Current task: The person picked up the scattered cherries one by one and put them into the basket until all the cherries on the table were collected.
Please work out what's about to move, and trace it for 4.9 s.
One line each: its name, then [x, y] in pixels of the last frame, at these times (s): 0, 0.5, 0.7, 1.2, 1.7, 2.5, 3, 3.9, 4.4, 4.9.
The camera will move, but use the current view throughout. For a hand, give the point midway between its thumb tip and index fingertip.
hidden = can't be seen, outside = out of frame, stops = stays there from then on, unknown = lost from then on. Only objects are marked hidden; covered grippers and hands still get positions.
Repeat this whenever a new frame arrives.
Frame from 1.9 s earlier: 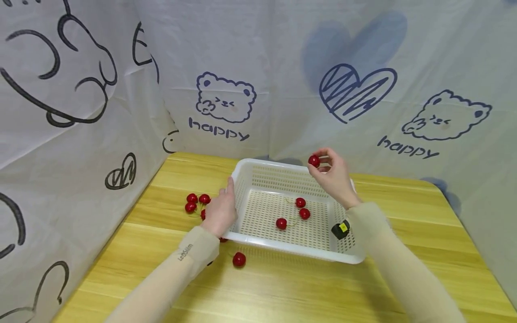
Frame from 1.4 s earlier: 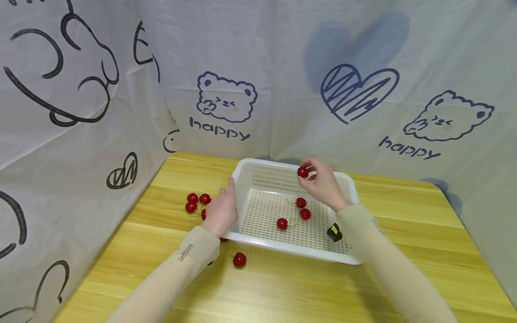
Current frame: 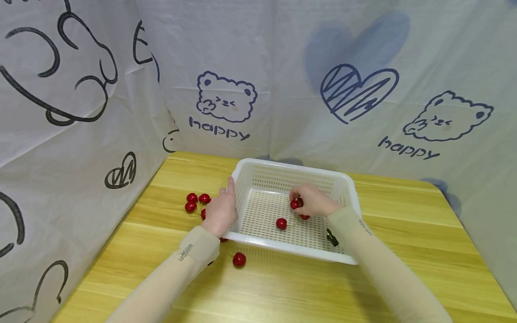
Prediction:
white plastic basket: [292, 212] [293, 212] [293, 212] [292, 211] [303, 209] [312, 205] stops
red cherry: [295, 205] [294, 207] [295, 207] [314, 202] stops
left hand: [232, 191] [231, 191] [231, 191] [232, 191] [242, 190] [246, 175] [213, 198] [198, 208] stops
right hand: [289, 205] [289, 206] [288, 206] [289, 193] [306, 202] [325, 240] [324, 241] [328, 242] stops

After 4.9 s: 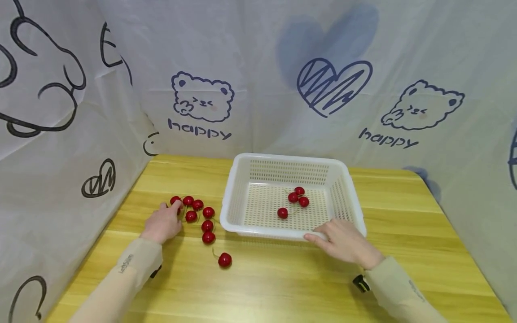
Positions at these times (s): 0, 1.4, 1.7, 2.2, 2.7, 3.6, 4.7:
red cherry: [179, 209] hidden hidden hidden [203, 177] [270, 175] [278, 205]
left hand: [183, 212] [177, 216] [177, 211] [183, 196] [209, 180] [271, 175] [277, 198]
right hand: [310, 239] [309, 238] [308, 239] [307, 239] [305, 241] [305, 250] [306, 249]

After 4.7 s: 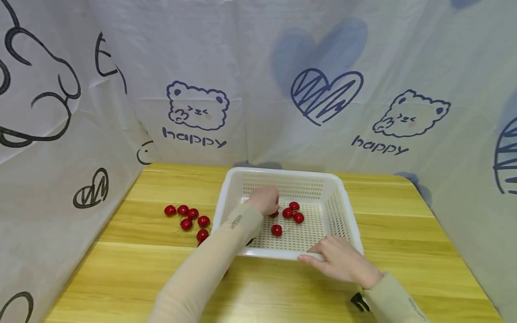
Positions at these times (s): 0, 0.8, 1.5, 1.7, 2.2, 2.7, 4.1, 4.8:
left hand: [273, 205] [254, 176] [212, 180] [199, 188] [181, 205] [192, 219] [185, 234] [184, 226]
right hand: [303, 257] [299, 256] [321, 214] [348, 195] [341, 196] [333, 202] stops

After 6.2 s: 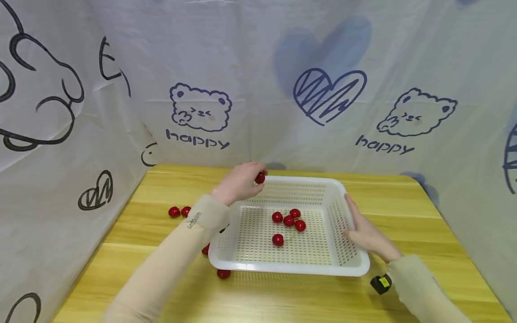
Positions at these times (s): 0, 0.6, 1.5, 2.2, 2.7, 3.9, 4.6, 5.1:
red cherry: [259, 178] [270, 199] [269, 213] [259, 215] stops
left hand: [263, 180] [266, 202] [264, 207] [262, 197] [248, 180] [185, 203] [182, 210] [182, 213]

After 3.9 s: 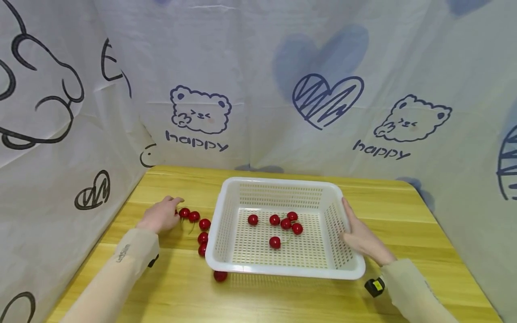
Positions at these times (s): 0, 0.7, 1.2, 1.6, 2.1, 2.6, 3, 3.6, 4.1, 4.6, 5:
red cherry: hidden [175, 214] [175, 215] [175, 216] [172, 215] [169, 209] [171, 200] [194, 181] [228, 176] [261, 178] [273, 187]
left hand: [183, 205] [180, 211] [180, 214] [178, 217] [175, 217] [173, 211] [177, 201] [200, 183] [236, 177] [266, 180] [275, 190]

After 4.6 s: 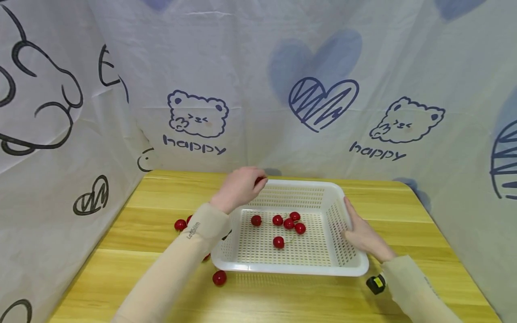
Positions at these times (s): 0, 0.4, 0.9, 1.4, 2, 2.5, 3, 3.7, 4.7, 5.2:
red cherry: [259, 180] [272, 190] [272, 203] [268, 214] [268, 217] [273, 212] stops
left hand: [264, 182] [273, 192] [274, 207] [268, 211] [270, 208] [267, 199] [253, 189] [217, 183] [186, 210] [188, 216]

